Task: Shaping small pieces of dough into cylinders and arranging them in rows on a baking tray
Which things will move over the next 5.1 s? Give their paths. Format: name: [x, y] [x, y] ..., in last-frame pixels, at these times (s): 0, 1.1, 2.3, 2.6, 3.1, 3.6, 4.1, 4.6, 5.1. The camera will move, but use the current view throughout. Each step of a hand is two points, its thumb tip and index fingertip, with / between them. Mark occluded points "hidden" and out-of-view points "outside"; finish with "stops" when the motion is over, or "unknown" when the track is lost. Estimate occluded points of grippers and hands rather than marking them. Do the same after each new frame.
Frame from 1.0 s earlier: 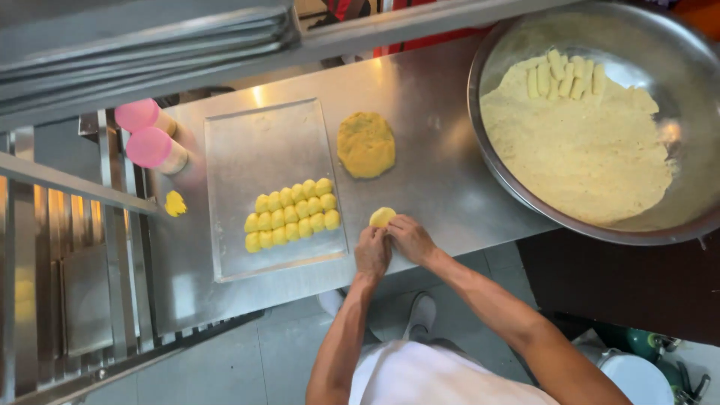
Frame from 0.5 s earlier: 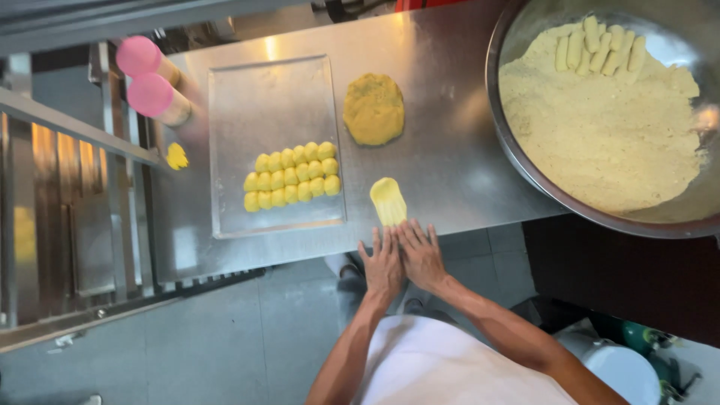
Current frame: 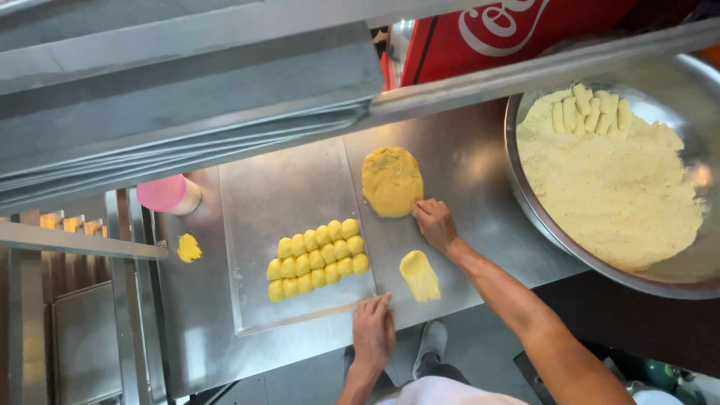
small pale yellow dough piece: [420, 276] [437, 288] [447, 281] [424, 281] [436, 286] [447, 285] [447, 286] [456, 296] [460, 295]
left hand: [388, 312]/[390, 295] [412, 286]/[407, 271] [424, 274]/[424, 266] [387, 258]/[387, 243] [409, 254]/[402, 245] [425, 277]/[421, 263] [418, 270]/[418, 256] [438, 289]/[435, 280] [446, 305]/[440, 287]
right hand: [415, 210]/[412, 207] [424, 276]/[424, 268] [430, 269]/[430, 267] [412, 251]/[416, 253] [413, 251]/[411, 240] [432, 275]/[427, 262] [428, 262]/[419, 250] [441, 290]/[439, 278] [459, 299]/[444, 283]

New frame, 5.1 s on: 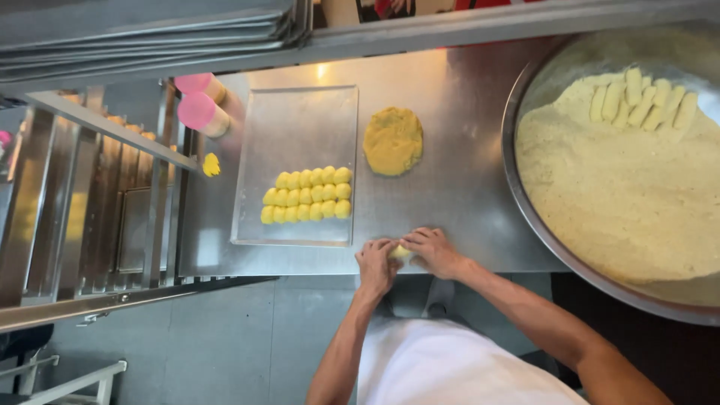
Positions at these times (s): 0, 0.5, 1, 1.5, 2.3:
small pale yellow dough piece: [401, 251] [401, 262] [423, 242] [426, 197] [504, 211]
left hand: [400, 265]/[398, 246] [393, 277]/[394, 257] [376, 234]/[375, 204] [337, 257]/[331, 235] [496, 218]/[510, 206]
right hand: [414, 263]/[402, 244] [408, 275]/[401, 250] [394, 267]/[412, 244] [400, 188]/[417, 166] [579, 287]/[595, 276]

